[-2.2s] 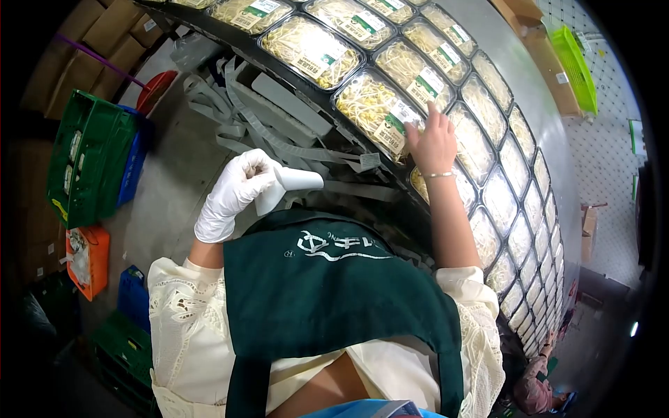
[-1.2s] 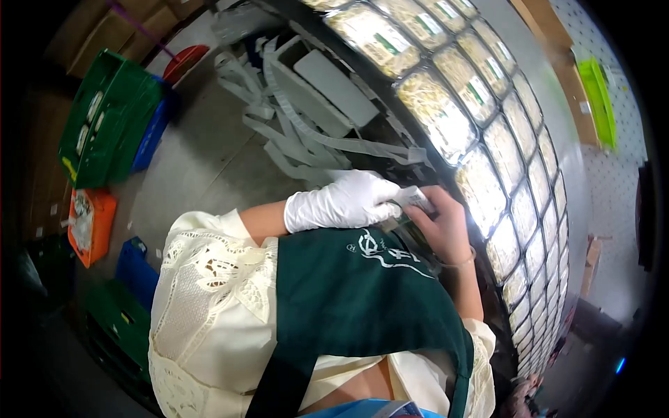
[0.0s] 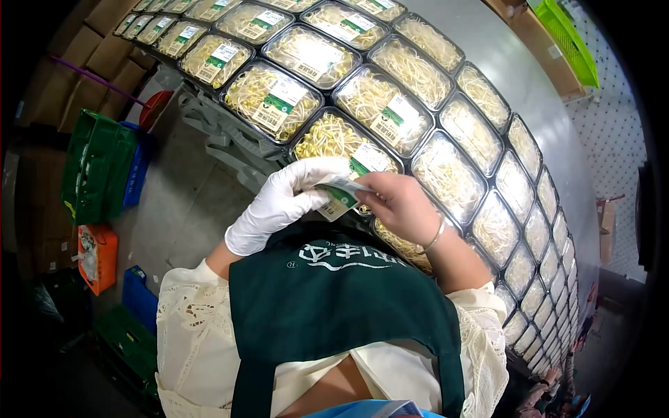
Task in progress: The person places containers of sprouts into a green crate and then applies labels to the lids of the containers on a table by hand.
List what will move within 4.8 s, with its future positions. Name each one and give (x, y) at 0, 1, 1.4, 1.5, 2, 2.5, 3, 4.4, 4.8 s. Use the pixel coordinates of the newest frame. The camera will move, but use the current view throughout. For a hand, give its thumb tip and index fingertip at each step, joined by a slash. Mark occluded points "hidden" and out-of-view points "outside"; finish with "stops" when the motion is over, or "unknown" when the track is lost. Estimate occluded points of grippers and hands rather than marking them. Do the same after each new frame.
strip of green and white labels: (338, 196) (362, 165) (339, 165) (339, 167) (418, 189) (406, 181) (435, 210) (392, 236) (382, 269)
green and white product label: hidden hidden hidden hidden hidden hidden (467, 175) (482, 142) (482, 142)
left hand: (327, 191)/(331, 183) (363, 159)/(363, 154) (326, 170)/(326, 166) (329, 170)/(328, 163) (417, 179)/(414, 174) (399, 191)/(398, 177) (437, 214)/(431, 204) (378, 243)/(379, 236) (367, 268)/(373, 255)
right hand: (362, 196)/(365, 189) (383, 153)/(380, 144) (440, 49)/(450, 38) (440, 51)/(457, 36) (443, 167)/(448, 160) (494, 109)/(507, 98) (485, 176)/(489, 172) (475, 149)/(491, 132) (404, 272)/(408, 245)

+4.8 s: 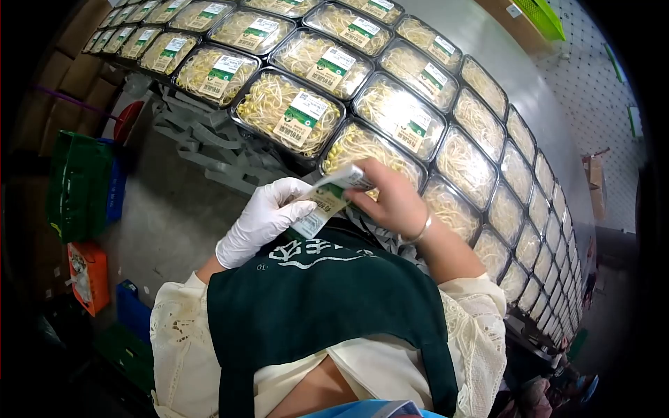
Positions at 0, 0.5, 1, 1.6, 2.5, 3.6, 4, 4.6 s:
strip of green and white labels: (326, 201) (304, 253) (336, 306) (418, 297) (447, 263) (446, 226) (470, 225) (495, 245)
green and white product label: hidden hidden hidden hidden hidden hidden (519, 110) (497, 100)
left hand: (309, 202)/(315, 189) (299, 266)/(305, 255) (331, 303)/(336, 294) (409, 299)/(413, 289) (442, 265)/(441, 256) (446, 225)/(446, 210) (463, 233)/(457, 230) (483, 256)/(480, 242)
right hand: (349, 199)/(349, 169) (399, 177)/(412, 161) (348, 307)/(348, 298) (463, 246)/(484, 227) (483, 201)/(498, 178) (470, 224)/(469, 210) (522, 109)/(526, 102) (513, 241)/(512, 229)

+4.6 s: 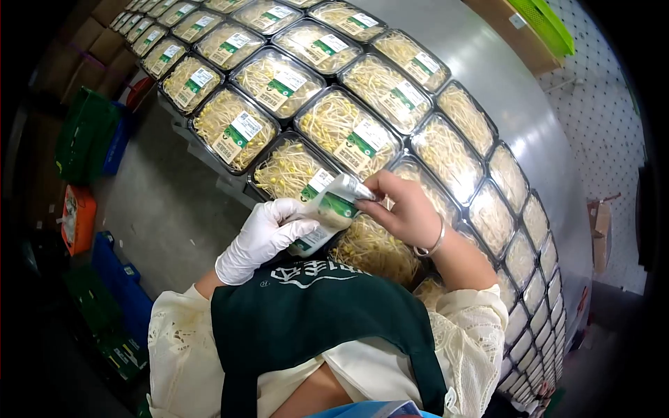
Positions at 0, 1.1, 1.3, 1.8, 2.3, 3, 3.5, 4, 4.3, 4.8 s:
strip of green and white labels: (329, 212) (375, 253) (389, 253) (381, 259) (343, 295) (318, 345) (317, 342) (391, 342) (428, 363) (393, 363)
green and white product label: hidden hidden (445, 202) (463, 171) (463, 171) (463, 171) (463, 171) hidden hidden hidden
green and white product label: hidden hidden hidden hidden (432, 223) (424, 236) (424, 236) hidden hidden hidden
green and white product label: hidden hidden hidden hidden hidden (357, 311) (388, 269) stops
left hand: (310, 224)/(315, 207) (378, 245)/(384, 229) (381, 262)/(379, 254) (365, 268)/(372, 250) (336, 303)/(340, 291) (313, 350)/(316, 340) (307, 349)/(312, 338) (378, 354)/(383, 338) (424, 366)/(427, 358) (387, 369)/(389, 355)
right hand: (359, 210)/(361, 193) (395, 251)/(395, 241) (459, 205)/(465, 201) (426, 242)/(432, 211) (441, 219)/(458, 208) (372, 320)/(379, 316) (437, 230)/(458, 213) (441, 303)/(438, 278) (433, 365)/(438, 361) (444, 329)/(463, 317)

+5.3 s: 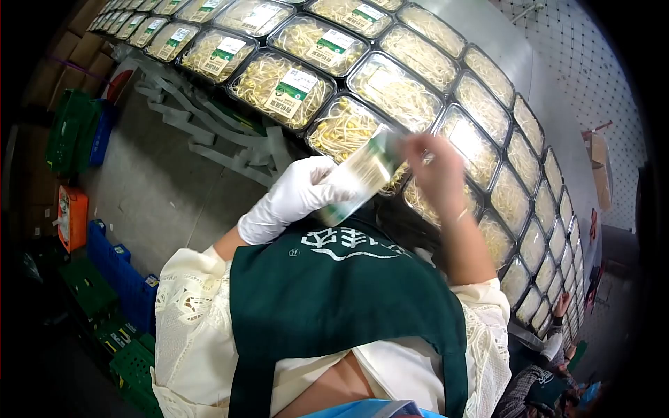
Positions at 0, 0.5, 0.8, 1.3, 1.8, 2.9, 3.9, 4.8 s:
strip of green and white labels: (350, 188) (340, 171) (371, 163) (353, 140) (350, 131) (410, 119) (407, 139) (446, 170)
green and white product label: (380, 155) (410, 101) stops
left hand: (343, 191)/(344, 183) (326, 176)/(332, 160) (364, 157)/(366, 146) (336, 154)/(340, 151) (329, 142)/(322, 114) (394, 123)/(399, 107) (394, 143)/(396, 137) (437, 175)/(434, 171)
right hand: (400, 146)/(406, 142) (391, 148)/(396, 123) (397, 143)/(403, 135) (426, 66)/(448, 45) (377, 115)/(374, 98) (435, 122)/(429, 99) (464, 56)/(473, 49) (501, 113)/(508, 107)

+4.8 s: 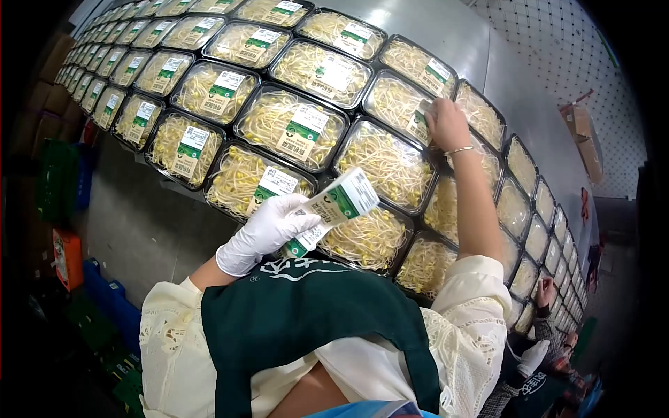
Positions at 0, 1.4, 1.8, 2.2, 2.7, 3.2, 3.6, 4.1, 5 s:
strip of green and white labels: (332, 209) (284, 350) (280, 349) (303, 367) (377, 338) (402, 329) (380, 312) (373, 318) (408, 297)
green and white product label: (420, 120) (405, 179) (405, 179) hidden hidden hidden hidden hidden hidden
green and white product label: hidden hidden hidden hidden hidden (423, 293) (468, 220) stops
left hand: (317, 219)/(321, 212) (283, 345)/(284, 338) (277, 356)/(281, 347) (304, 364)/(308, 359) (368, 348)/(372, 336) (394, 328)/(393, 321) (372, 318)/(373, 310) (354, 325)/(362, 309) (392, 299)/(395, 283)
right hand: (430, 112)/(439, 102) (300, 340)/(301, 337) (367, 251)/(385, 232) (318, 366)/(316, 361) (448, 283)/(463, 269) (445, 307)/(452, 301) (467, 229)/(490, 212) (388, 318)/(390, 301) (430, 298)/(429, 277)

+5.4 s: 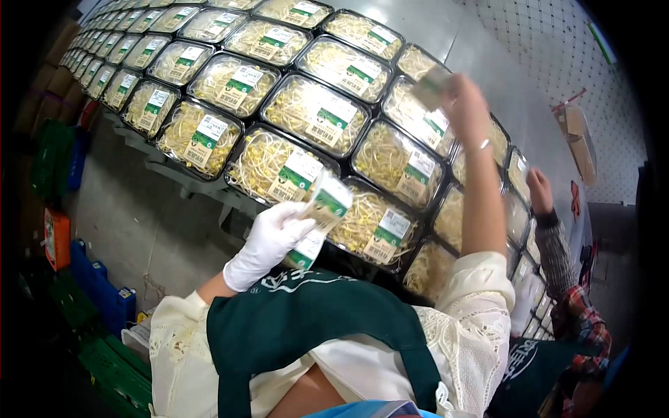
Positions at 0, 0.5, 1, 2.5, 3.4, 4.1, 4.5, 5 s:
strip of green and white labels: (319, 219) (300, 247) (314, 340) hidden hidden hidden hidden hidden
second strip of green and white labels: hidden hidden hidden hidden hidden (346, 239) (346, 239) (396, 300)
left hand: (312, 225)/(313, 213) (287, 260)/(290, 242) (310, 344)/(327, 332) (339, 350)/(331, 342) (365, 377)/(361, 373) (346, 351)/(346, 349) (364, 275)/(341, 254) (400, 312)/(401, 308)
right hand: (434, 94)/(440, 90) (432, 91)/(455, 85) (308, 340)/(313, 332) (378, 383)/(377, 382) (411, 384)/(411, 382) (514, 388)/(513, 386) (413, 346)/(414, 344) (421, 337)/(424, 326)

